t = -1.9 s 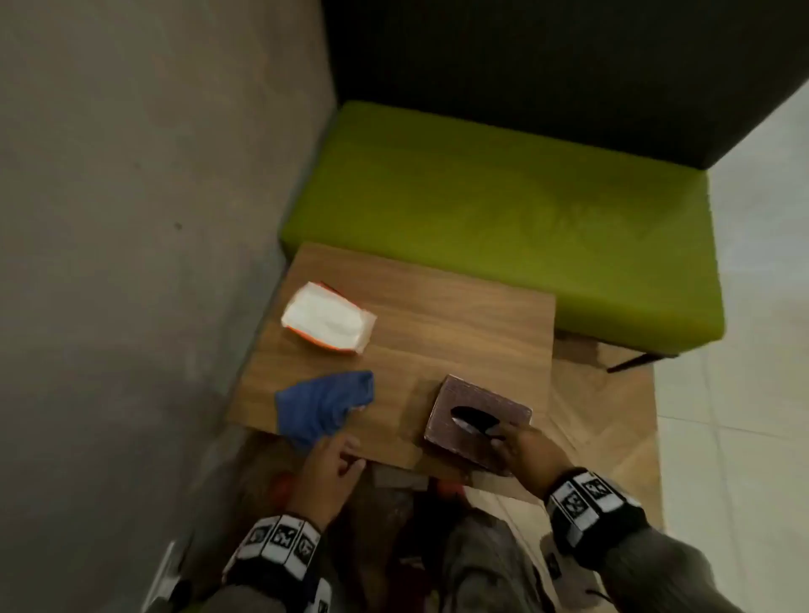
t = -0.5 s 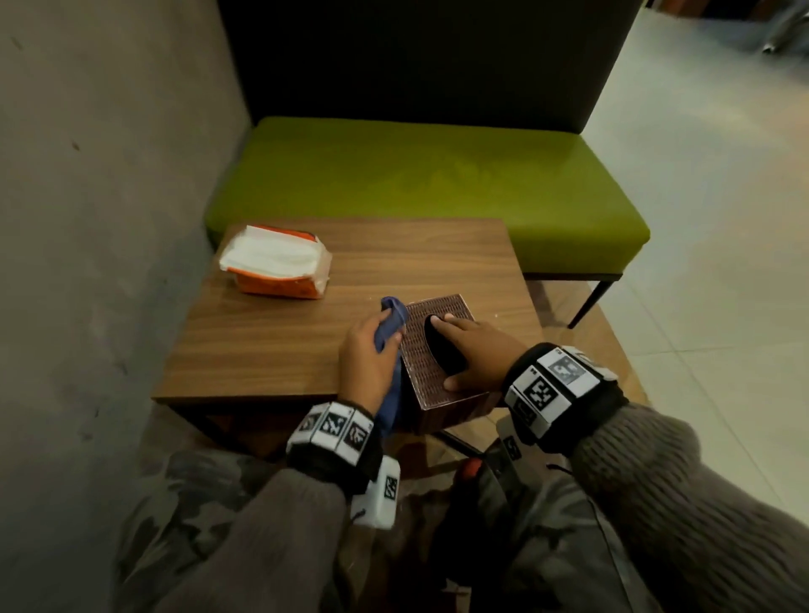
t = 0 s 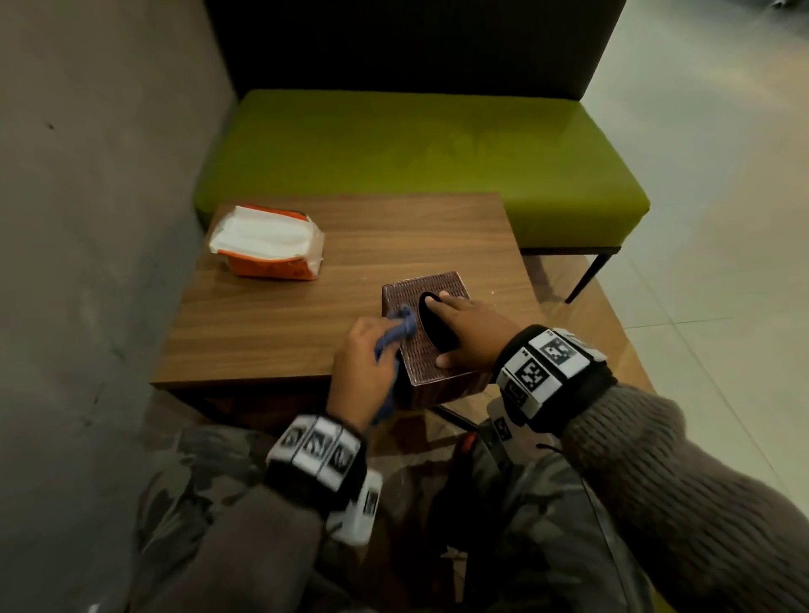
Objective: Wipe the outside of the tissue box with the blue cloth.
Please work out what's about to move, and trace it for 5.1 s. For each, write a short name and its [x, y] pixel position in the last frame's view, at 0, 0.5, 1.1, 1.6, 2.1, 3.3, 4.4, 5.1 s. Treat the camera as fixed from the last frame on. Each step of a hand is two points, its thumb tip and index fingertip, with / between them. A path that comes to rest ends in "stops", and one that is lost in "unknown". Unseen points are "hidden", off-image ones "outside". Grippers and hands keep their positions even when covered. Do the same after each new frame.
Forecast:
blue cloth: [396, 339] [398, 371] [392, 388] [362, 345] [389, 359] [372, 337] [408, 365] [398, 409]
left hand: [389, 342]/[399, 324] [391, 369]/[405, 349] [381, 387]/[388, 355] [356, 338]/[366, 316] [384, 368]/[392, 347] [353, 345]/[371, 324] [398, 376]/[406, 348] [374, 369]/[384, 339]
right hand: [436, 362]/[429, 292] [432, 360]/[413, 301] [412, 350]/[416, 293] [416, 342]/[408, 298] [415, 343]/[410, 300] [422, 348]/[419, 296] [427, 341]/[417, 295] [432, 347]/[417, 295]

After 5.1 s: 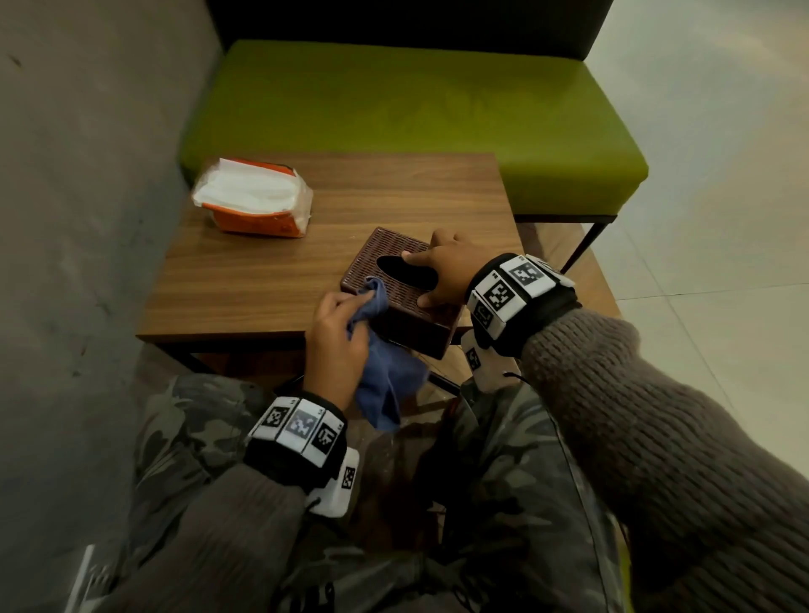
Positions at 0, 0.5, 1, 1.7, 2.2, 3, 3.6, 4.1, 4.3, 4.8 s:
brown woven tissue box: [406, 284] [401, 282] [392, 279] [398, 275] [391, 267] [388, 263] [389, 270] [385, 268] [368, 264] [366, 272]
blue cloth: [380, 358] [433, 349] [387, 302] [348, 280] [384, 339] [396, 337] [292, 213] [380, 281] [393, 287] [349, 271]
left hand: [358, 321]/[369, 292] [426, 354]/[446, 330] [376, 320]/[385, 289] [337, 284]/[352, 262] [371, 330]/[376, 294] [383, 338]/[395, 305] [258, 180]/[237, 155] [390, 316]/[385, 276] [392, 317]/[397, 273] [350, 294]/[346, 268]
right hand: [417, 301]/[404, 250] [416, 302]/[401, 249] [405, 289]/[401, 248] [397, 300]/[386, 249] [397, 280]/[382, 244] [393, 282]/[380, 244] [383, 296]/[451, 223] [360, 333]/[448, 302] [391, 296]/[449, 278] [363, 329]/[413, 262]

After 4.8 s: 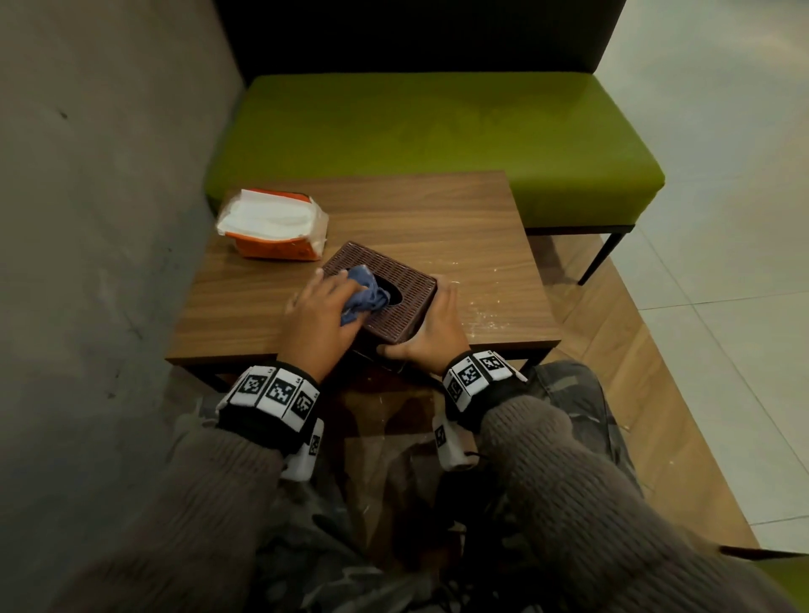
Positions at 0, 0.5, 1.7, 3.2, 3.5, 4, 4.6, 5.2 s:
brown woven tissue box: [379, 293] [370, 291] [373, 293] [394, 311] [391, 305] [393, 308] [408, 313] [403, 295]
blue cloth: [363, 293] [392, 317] [405, 325] [356, 298] [375, 335] [348, 310] [379, 319] [401, 326]
left hand: [364, 316]/[360, 291] [392, 340]/[393, 320] [400, 354]/[409, 327] [350, 320]/[358, 291] [367, 362]/[382, 327] [350, 328]/[350, 302] [375, 349]/[380, 319] [399, 353]/[403, 322]
right hand: [377, 349]/[425, 282] [383, 345]/[432, 279] [387, 347]/[436, 279] [416, 280]/[427, 262] [419, 276]/[431, 259] [419, 274]/[431, 258] [416, 265]/[429, 239] [391, 359]/[463, 286]

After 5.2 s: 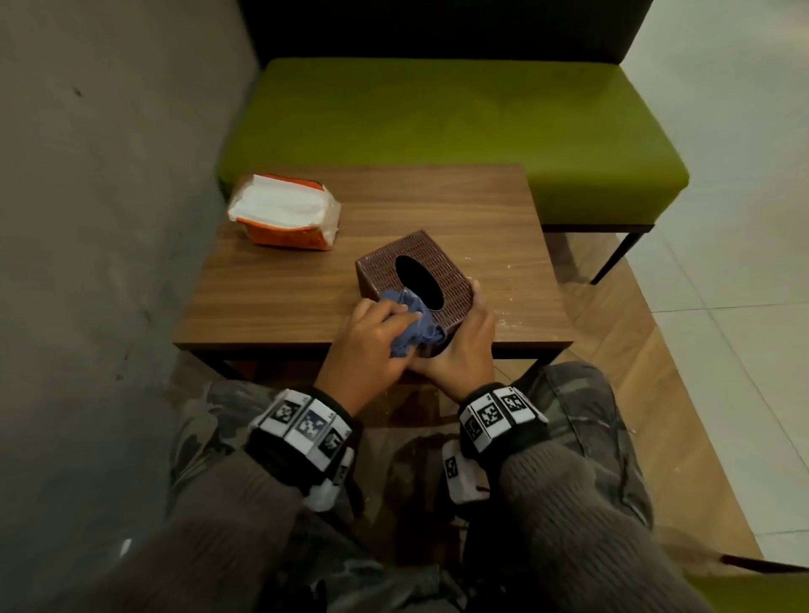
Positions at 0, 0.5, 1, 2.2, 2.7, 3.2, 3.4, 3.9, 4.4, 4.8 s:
brown woven tissue box: [415, 289] [408, 284] [397, 284] [407, 296] [406, 297] [401, 299] [404, 299] [394, 289] [401, 301] [392, 292]
blue cloth: [412, 321] [430, 319] [460, 291] [381, 246] [408, 247] [444, 267] [391, 244] [433, 328] [384, 255] [414, 312]
left hand: [409, 348]/[414, 317] [422, 348]/[434, 314] [454, 312]/[459, 288] [375, 256]/[377, 244] [426, 266]/[418, 242] [428, 273]/[438, 253] [382, 254]/[381, 242] [418, 372]/[441, 331] [378, 265]/[378, 254] [409, 335]/[427, 305]
right hand: [400, 354]/[477, 283] [416, 354]/[470, 273] [408, 341]/[450, 270] [413, 359]/[460, 271] [409, 357]/[483, 271] [408, 358]/[456, 290] [407, 360]/[457, 288] [407, 354]/[457, 300] [401, 362]/[454, 291] [404, 360]/[465, 287]

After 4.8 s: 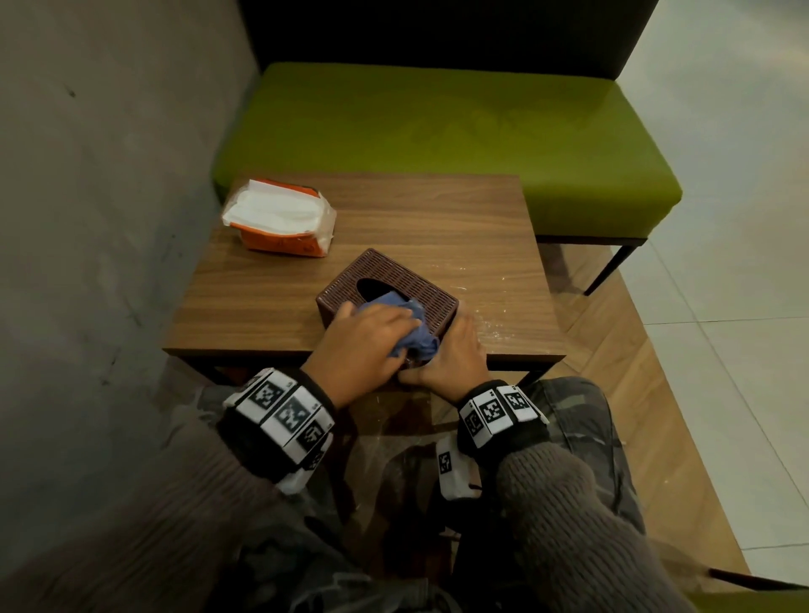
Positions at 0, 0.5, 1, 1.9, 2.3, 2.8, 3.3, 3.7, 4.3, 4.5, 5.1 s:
brown woven tissue box: [386, 302] [386, 305] [393, 303] [392, 310] [398, 290] [400, 308] [383, 304] [395, 322] [396, 319] [388, 317] [411, 298]
blue cloth: [407, 324] [407, 330] [378, 309] [417, 308] [417, 300] [403, 322] [410, 326] [406, 320] [391, 319] [374, 311] [321, 386]
left hand: [401, 347]/[420, 316] [394, 334]/[409, 310] [382, 326]/[386, 295] [407, 310]/[407, 310] [408, 302]/[398, 301] [393, 327]/[393, 317] [404, 323]/[409, 315] [391, 315]/[398, 315] [381, 313]/[394, 308] [365, 301]/[388, 291] [339, 303]/[345, 354]
right hand: [395, 371]/[458, 298] [395, 375]/[455, 303] [401, 359]/[458, 276] [419, 341]/[431, 281] [409, 332]/[430, 275] [412, 362]/[422, 279] [390, 362]/[416, 281] [412, 358]/[431, 274] [410, 361]/[435, 276] [404, 360]/[430, 278] [403, 348]/[469, 277]

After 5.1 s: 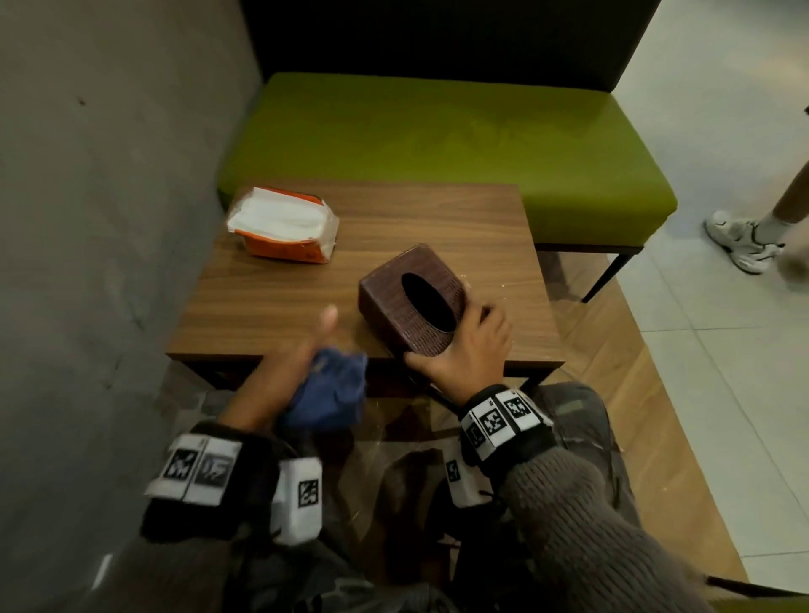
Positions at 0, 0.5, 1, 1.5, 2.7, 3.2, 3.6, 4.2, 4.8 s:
brown woven tissue box: [413, 305] [404, 295] [395, 335] [406, 315] [416, 322] [405, 318] [396, 316] [388, 318] [399, 327]
blue cloth: [326, 391] [358, 395] [352, 358] [319, 314] [369, 279] [388, 322] [426, 337] [448, 327] [350, 272]
left hand: [345, 309]/[349, 360] [401, 338]/[353, 291] [367, 380]/[374, 280] [295, 231]/[286, 235] [371, 281]/[307, 251] [392, 333]/[385, 296] [431, 353]/[441, 326] [450, 348]/[460, 328] [357, 269]/[358, 250]
right hand: [406, 354]/[470, 284] [388, 368]/[483, 300] [408, 397]/[448, 264] [412, 374]/[462, 302] [418, 374]/[470, 308] [412, 375]/[463, 309] [415, 369]/[461, 311] [413, 367]/[451, 320] [407, 382]/[453, 318]

